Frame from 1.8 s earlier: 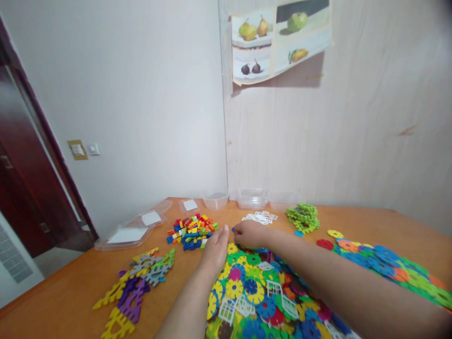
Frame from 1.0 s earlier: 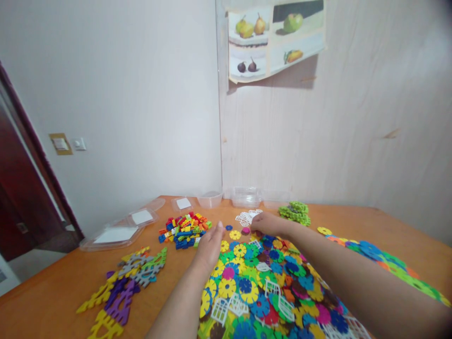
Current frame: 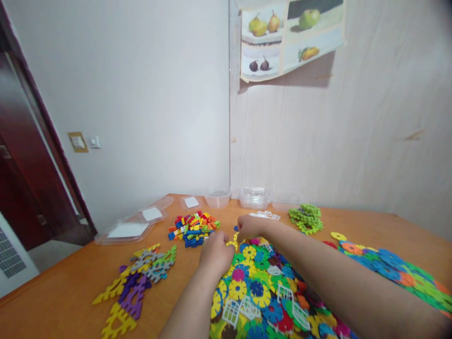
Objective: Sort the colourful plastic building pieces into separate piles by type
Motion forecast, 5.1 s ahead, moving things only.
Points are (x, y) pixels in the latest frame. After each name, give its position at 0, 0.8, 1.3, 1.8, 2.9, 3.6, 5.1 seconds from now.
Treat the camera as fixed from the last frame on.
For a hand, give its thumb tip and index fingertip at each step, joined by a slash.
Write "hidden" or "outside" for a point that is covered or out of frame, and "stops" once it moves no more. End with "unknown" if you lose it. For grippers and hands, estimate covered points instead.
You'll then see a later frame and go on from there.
yellow snowflake disc: (237, 236) (239, 220) (262, 229) (389, 253) hidden hidden hidden
yellow snowflake disc: (232, 246) (231, 247) (230, 245) (231, 242) (317, 289) (384, 257) hidden
left hand: (228, 246)/(228, 244) (230, 249)/(226, 245) (230, 247)/(226, 245) (229, 242)/(226, 240) (306, 278)/(303, 271) (292, 255)/(282, 254) (275, 244)/(266, 244)
right hand: (240, 244)/(241, 235) (240, 223)/(240, 227) (266, 228)/(266, 234) (394, 248)/(385, 253) (313, 307)/(296, 269) (369, 256)/(372, 242) (340, 261)/(329, 255)

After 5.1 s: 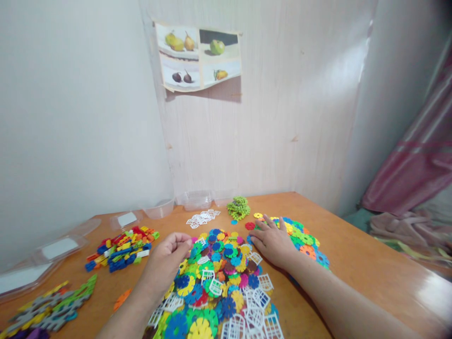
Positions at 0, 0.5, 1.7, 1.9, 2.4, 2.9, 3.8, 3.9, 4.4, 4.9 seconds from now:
small green building piece: hidden hidden (235, 237) (232, 236) (182, 236) (150, 240) hidden hidden hidden hidden
left hand: (195, 239)/(192, 242) (192, 238)/(189, 241) (180, 239)/(179, 245) (179, 239)/(178, 245) (104, 245)/(105, 245) (92, 252)/(95, 251) (120, 239)/(123, 239) (128, 237)/(130, 238) (152, 235)/(153, 238) (167, 237)/(166, 244)
right hand: (253, 237)/(250, 235) (259, 236)/(253, 234) (237, 238)/(237, 239) (233, 236)/(235, 239) (187, 235)/(189, 241) (153, 241)/(155, 242) (187, 237)/(189, 241) (193, 242)/(195, 245) (210, 264)/(209, 263) (209, 255)/(210, 255)

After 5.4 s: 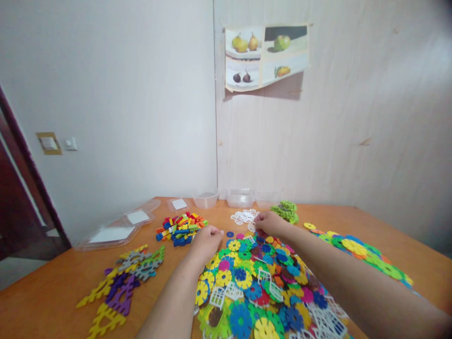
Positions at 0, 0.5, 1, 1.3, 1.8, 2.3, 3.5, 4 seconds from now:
white window piece: (252, 226) (249, 216) hidden hidden hidden hidden hidden hidden
white window piece: hidden hidden hidden (257, 252) (250, 215) hidden hidden hidden
left hand: (223, 232)/(221, 239) (218, 228)/(218, 235) (221, 232)/(219, 240) (223, 232)/(220, 240) (224, 232)/(221, 240) (226, 233)/(223, 241) (238, 243)/(235, 246) (237, 242)/(234, 247)
right hand: (255, 229)/(256, 228) (250, 222)/(250, 221) (264, 261)/(267, 258) (261, 250)/(267, 253) (249, 222)/(251, 220) (255, 242)/(254, 240) (252, 219)/(257, 218) (276, 227)/(280, 232)

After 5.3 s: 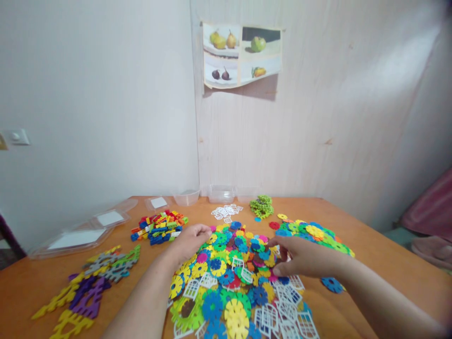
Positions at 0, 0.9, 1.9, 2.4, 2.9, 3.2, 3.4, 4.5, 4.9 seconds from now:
white arched window piece: (246, 276) (246, 276) (244, 251) (243, 242) (233, 215) hidden hidden hidden hidden
left hand: (215, 232)/(214, 235) (217, 234)/(215, 238) (220, 235)/(220, 236) (211, 234)/(210, 238) (206, 236)/(207, 240) (207, 237)/(207, 241) stops
right hand: (277, 270)/(269, 249) (261, 247)/(252, 245) (252, 262)/(250, 270) (246, 236)/(249, 245) (231, 211)/(234, 207) (233, 220)/(231, 222) (233, 223)/(231, 227) (231, 246)/(233, 245) (237, 249)/(236, 250)

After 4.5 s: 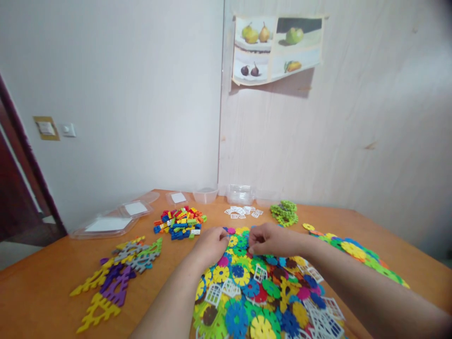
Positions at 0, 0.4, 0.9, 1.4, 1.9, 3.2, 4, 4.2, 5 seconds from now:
white window piece: (261, 273) (258, 264) hidden hidden hidden hidden hidden hidden hidden
white window piece: (231, 288) (231, 288) (231, 288) (231, 288) (231, 288) (231, 288) (237, 253) (239, 246) hidden

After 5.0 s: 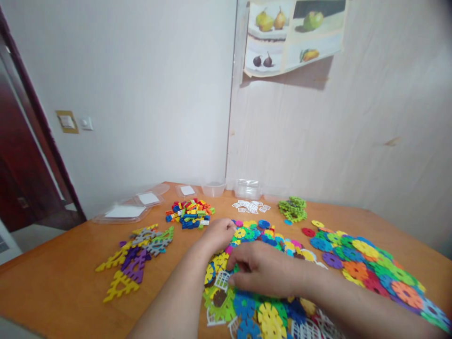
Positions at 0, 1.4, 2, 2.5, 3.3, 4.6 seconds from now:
yellow triangular building piece: (295, 282) (295, 282) (295, 282) (293, 282) (291, 281) (230, 204)
left hand: (233, 231)/(235, 234) (230, 225)/(232, 230) (236, 225)/(234, 231) (239, 225)/(237, 229) (269, 245)/(272, 244) (224, 210)/(223, 209)
right hand: (235, 280)/(233, 274) (276, 219)/(276, 225) (339, 309)/(317, 262) (298, 274)/(284, 259) (299, 288)/(293, 278) (316, 265)/(309, 269)

